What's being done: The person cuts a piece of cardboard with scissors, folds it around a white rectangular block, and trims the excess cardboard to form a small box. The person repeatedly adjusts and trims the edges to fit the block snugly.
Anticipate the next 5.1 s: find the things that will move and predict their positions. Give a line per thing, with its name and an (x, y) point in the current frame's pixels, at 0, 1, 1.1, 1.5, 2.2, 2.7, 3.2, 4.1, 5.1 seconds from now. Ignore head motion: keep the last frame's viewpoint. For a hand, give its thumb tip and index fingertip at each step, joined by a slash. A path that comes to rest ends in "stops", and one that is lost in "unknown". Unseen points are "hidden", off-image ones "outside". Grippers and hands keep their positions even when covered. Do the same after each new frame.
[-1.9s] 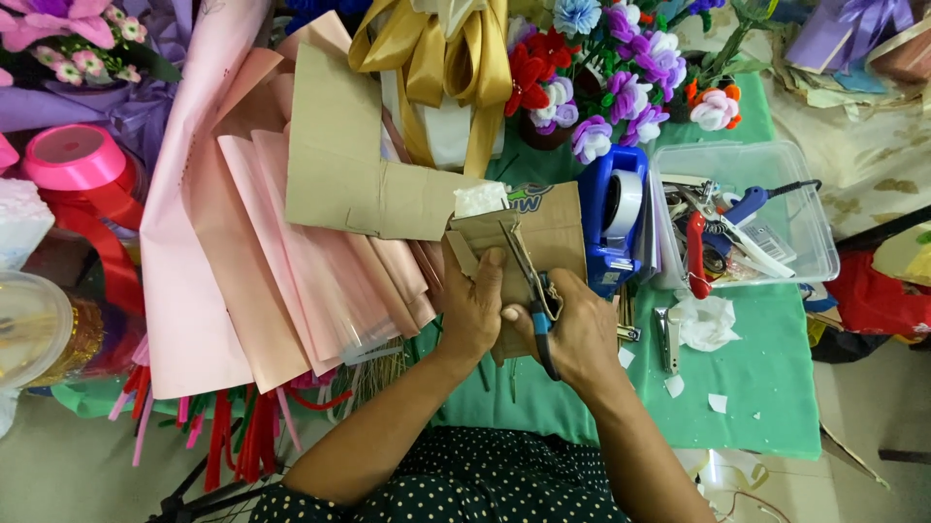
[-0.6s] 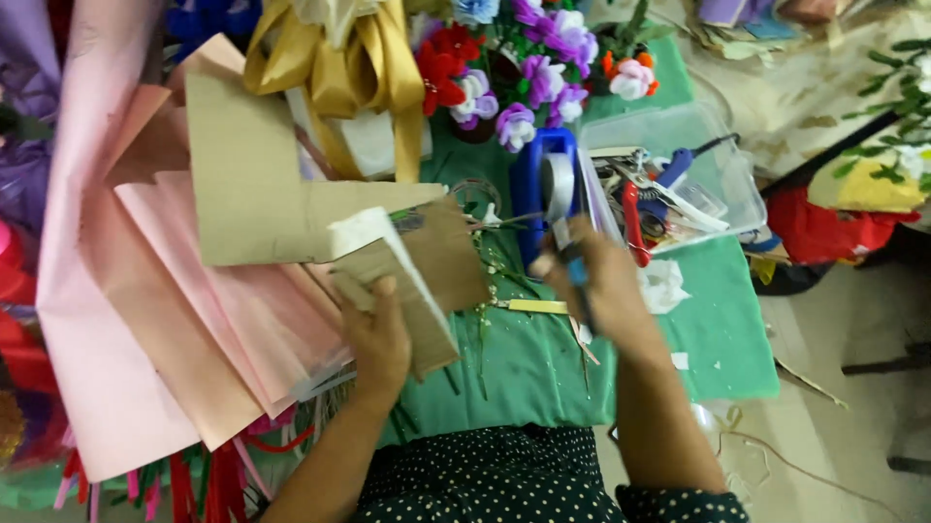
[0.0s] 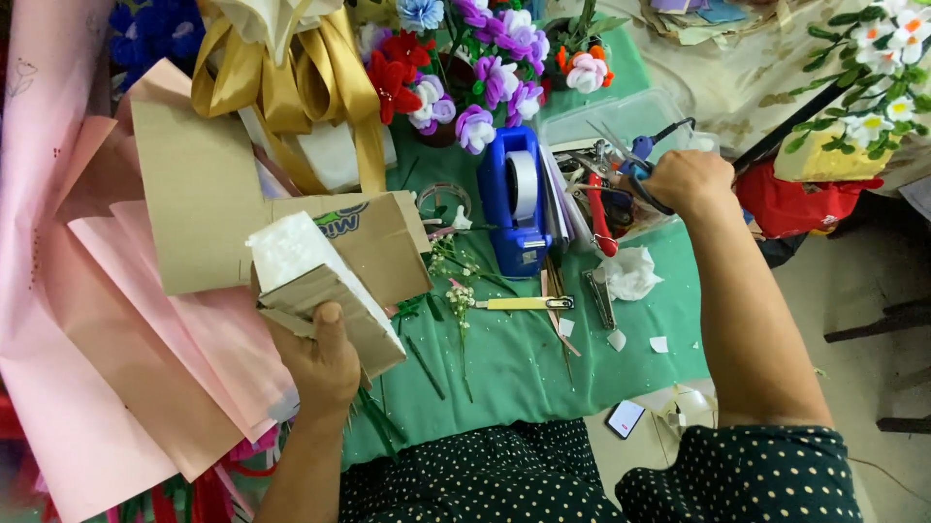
blue-handled scissors: (634, 166) (630, 178) (631, 179) (624, 183) stops
white foam block with cardboard wrap: (332, 291) (328, 290) (325, 289) (324, 288) (315, 296) (347, 310) (367, 302) (364, 270) (371, 274)
left hand: (343, 295)/(263, 258) (322, 296)/(264, 266) (321, 296)/(257, 269) (314, 298)/(261, 265) (282, 285)/(288, 267) (304, 276)/(341, 263) (335, 268)/(368, 248) (338, 264)/(298, 231) (383, 271)/(290, 216)
right hand: (654, 179)/(664, 181) (628, 196)/(653, 170) (632, 196)/(658, 171) (631, 201)/(656, 179) (573, 160)/(581, 153) (449, 191)/(446, 161) (424, 281)/(390, 239) (382, 295)/(385, 237) (407, 308)/(424, 213)

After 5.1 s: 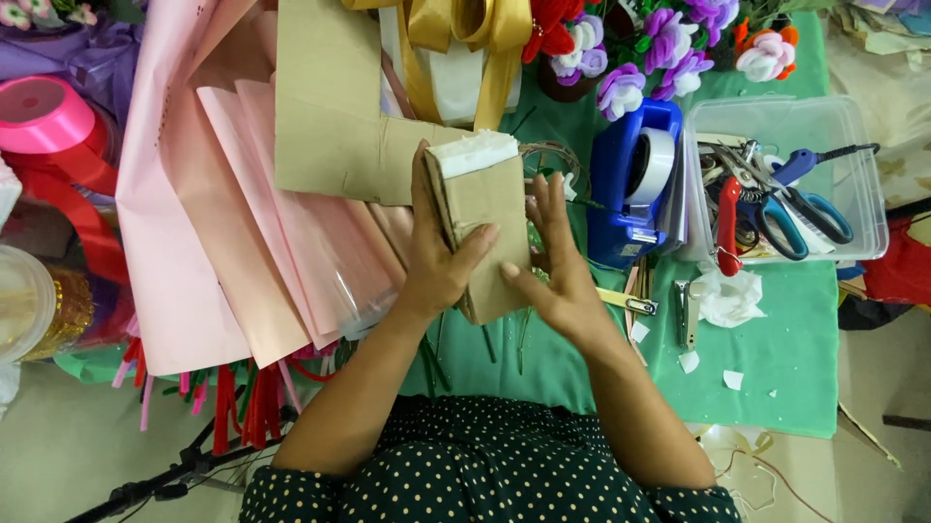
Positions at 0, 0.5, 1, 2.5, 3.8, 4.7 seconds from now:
white foam block with cardboard wrap: (483, 225) (499, 235) (506, 235) (494, 268) (544, 290) (493, 282)
left hand: (497, 226)/(419, 141) (509, 256)/(442, 178) (531, 292)/(487, 200) (520, 304)/(481, 244) (553, 329)/(505, 270) (518, 312)/(478, 251)
right hand: (507, 271)/(558, 176) (520, 292)/(530, 214) (510, 304)/(546, 218) (570, 309)/(567, 243) (536, 337)/(545, 276) (747, 333)/(751, 293)

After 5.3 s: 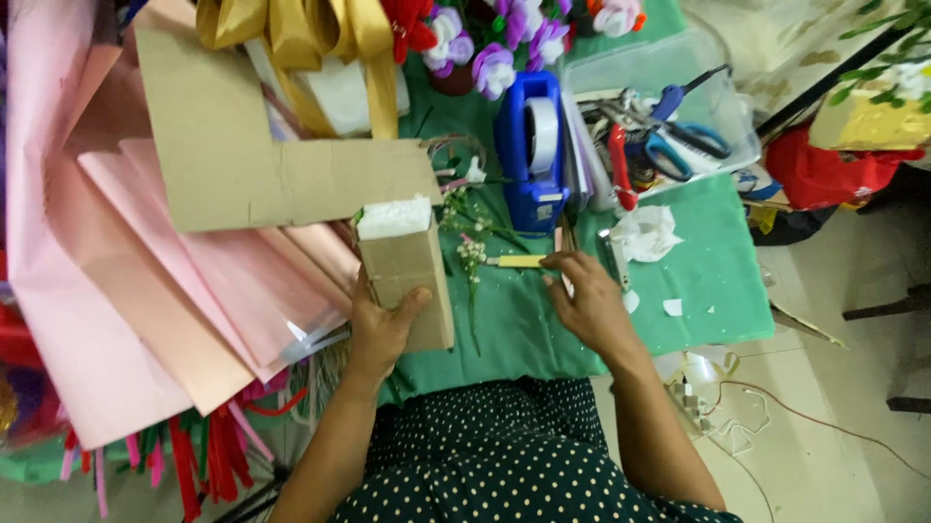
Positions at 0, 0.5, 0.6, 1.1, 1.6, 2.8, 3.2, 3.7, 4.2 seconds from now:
blue-handled scissors: (658, 135) (663, 137) (663, 138) (653, 136) (671, 133) (619, 273) (557, 279) (524, 278) (510, 277)
white foam block with cardboard wrap: (404, 272) (431, 252) (433, 245) (424, 266) (453, 273) (473, 274) (456, 221) (451, 229) (450, 230)
left hand: (424, 287)/(396, 250) (457, 281)/(403, 229) (456, 279)/(396, 219) (409, 302)/(422, 243) (438, 277)/(409, 250) (457, 282)/(433, 251) (461, 255)/(417, 209) (448, 259)/(414, 207) (427, 244)/(410, 210)
right hand: (546, 279)/(540, 265) (666, 169)/(681, 136) (661, 164)/(680, 127) (660, 158)/(696, 139) (676, 154)/(725, 120) (620, 310)/(639, 274) (547, 320)/(570, 309) (521, 314)/(547, 300) (517, 320)/(544, 305)

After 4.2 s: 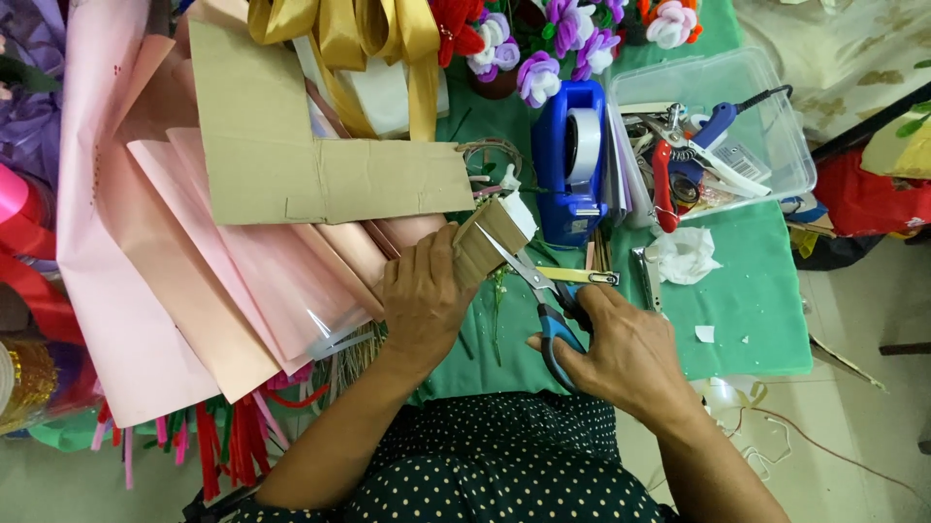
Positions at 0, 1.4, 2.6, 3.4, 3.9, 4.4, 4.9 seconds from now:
blue-handled scissors: (547, 295) (546, 271) (575, 263) (554, 317) (559, 308) (555, 306) (534, 298)
left hand: (463, 255)/(451, 221) (463, 251)/(465, 209) (473, 271)/(465, 224) (474, 280)/(446, 225) (481, 276)/(431, 216) (429, 246)/(431, 215) (439, 256)/(445, 213)
right hand: (550, 340)/(578, 326) (537, 307)/(573, 318) (564, 301)/(575, 309) (547, 364)/(598, 357) (552, 351)/(610, 341) (552, 352)/(610, 326) (534, 335)/(574, 325)

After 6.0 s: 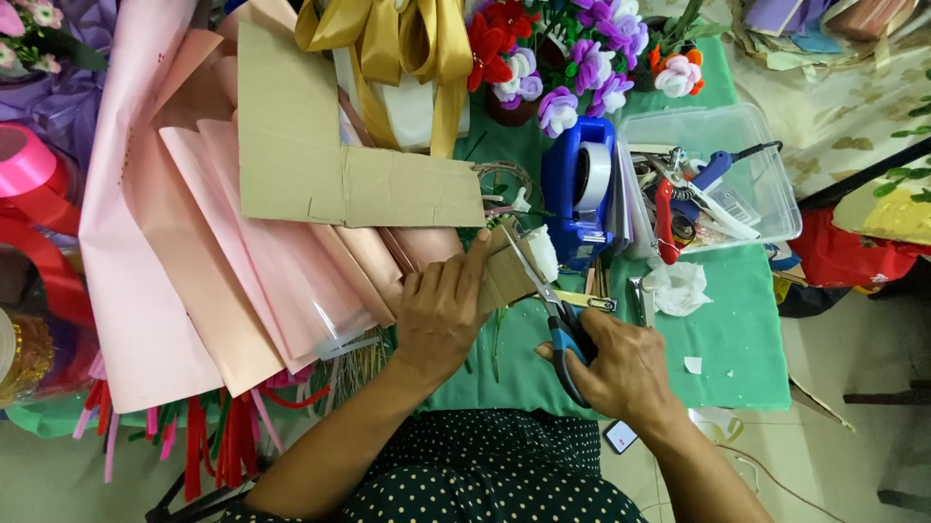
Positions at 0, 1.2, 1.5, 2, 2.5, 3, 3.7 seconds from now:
blue-handled scissors: (551, 304) (548, 295) (550, 286) (725, 202) (705, 188) stops
white foam block with cardboard wrap: (509, 269) (507, 260) (504, 256) (493, 254) (521, 280) (514, 286) (510, 259)
left hand: (472, 272)/(485, 231) (468, 263)/(488, 225) (479, 263)/(482, 223) (497, 309)/(445, 210) (524, 343)/(472, 222) (512, 349)/(484, 233) (513, 317)/(480, 225)
right hand: (552, 347)/(584, 350) (556, 336)/(575, 340) (551, 326)/(570, 328) (723, 222)/(757, 240) (583, 210)/(518, 211) (518, 250)/(487, 255) (570, 217)/(515, 205)

